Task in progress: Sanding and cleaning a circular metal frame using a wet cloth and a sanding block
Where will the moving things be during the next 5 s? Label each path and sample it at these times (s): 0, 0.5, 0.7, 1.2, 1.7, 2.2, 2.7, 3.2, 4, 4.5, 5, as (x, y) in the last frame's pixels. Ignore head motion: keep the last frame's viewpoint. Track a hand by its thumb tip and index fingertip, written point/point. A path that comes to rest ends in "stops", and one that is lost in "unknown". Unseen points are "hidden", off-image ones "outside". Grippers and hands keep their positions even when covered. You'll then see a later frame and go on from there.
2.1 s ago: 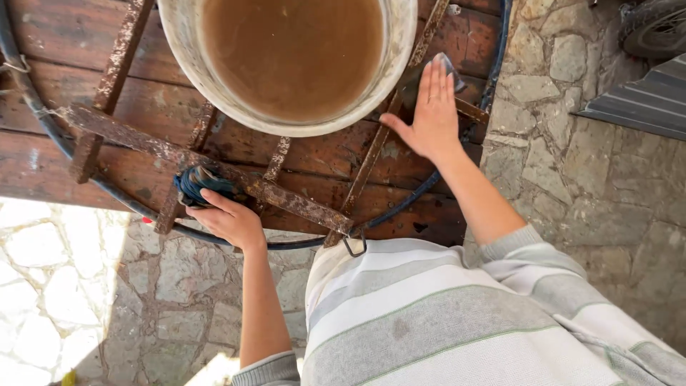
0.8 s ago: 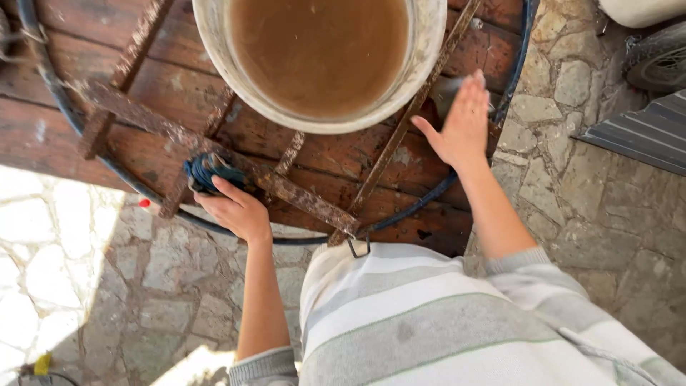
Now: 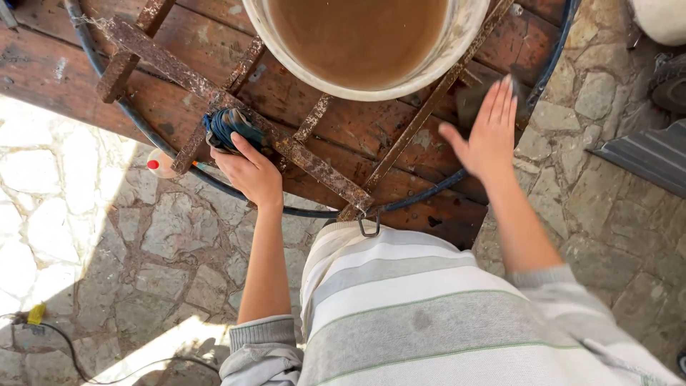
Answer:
dark gray sanding block: (485, 103) (513, 117) (495, 122) (505, 106) (471, 94) (490, 100) (463, 74) (466, 84) (438, 84) (448, 81) (458, 76)
right hand: (440, 125)/(500, 83) (463, 136)/(523, 100) (452, 139)/(509, 102) (467, 124)/(525, 96) (439, 121)/(493, 81) (450, 122)/(505, 81) (424, 102)/(477, 57) (421, 118)/(470, 63) (401, 121)/(442, 63) (406, 125)/(444, 62) (420, 113)/(470, 60)

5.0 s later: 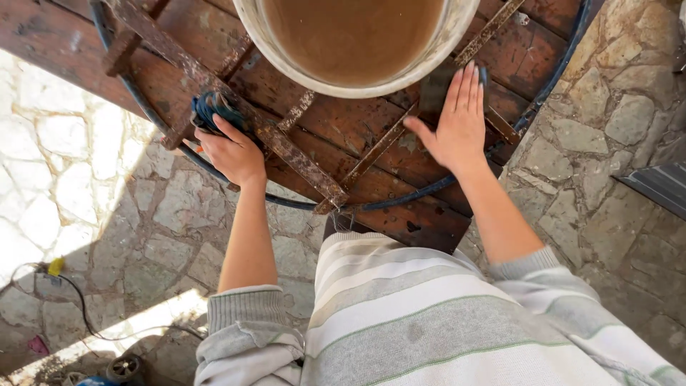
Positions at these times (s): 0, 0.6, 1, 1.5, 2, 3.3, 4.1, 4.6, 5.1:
dark gray sanding block: (448, 88) (475, 89) (416, 114) (356, 161) (400, 133) (368, 150) (383, 125) (363, 143) (412, 100)
left hand: (215, 119)/(189, 124) (214, 116)/(199, 118) (220, 121)/(202, 124) (221, 124)/(205, 124) (223, 125)/(206, 126) (403, 192)/(366, 161) (438, 119)/(364, 130) (415, 122)/(357, 150) (465, 85)/(396, 113)
right hand: (405, 121)/(462, 73) (435, 112)/(493, 82) (380, 162)/(415, 102) (353, 205)/(362, 134) (379, 193)/(390, 128) (413, 209)/(425, 146) (634, 178)/(638, 164) (679, 71)/(682, 44) outside

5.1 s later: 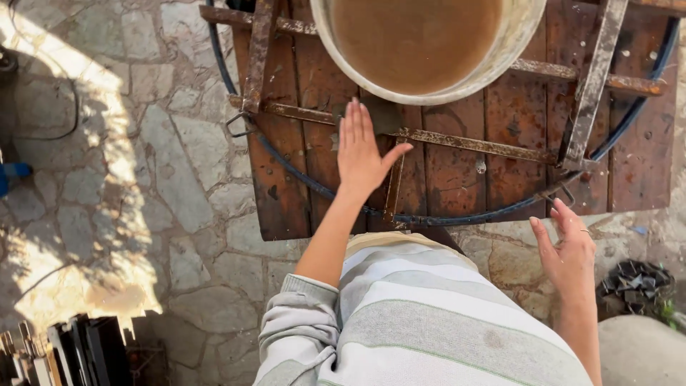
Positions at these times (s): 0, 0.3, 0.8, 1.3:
dark gray sanding block: (371, 116) (386, 119) (318, 106) (341, 114)
left hand: (405, 148)/(352, 109) (427, 140)/(370, 106) (365, 123)/(313, 96) (367, 151)/(334, 103)
right hand: (540, 226)/(560, 204) (586, 199)/(605, 171) (625, 184)/(650, 148) (562, 186)/(585, 153)

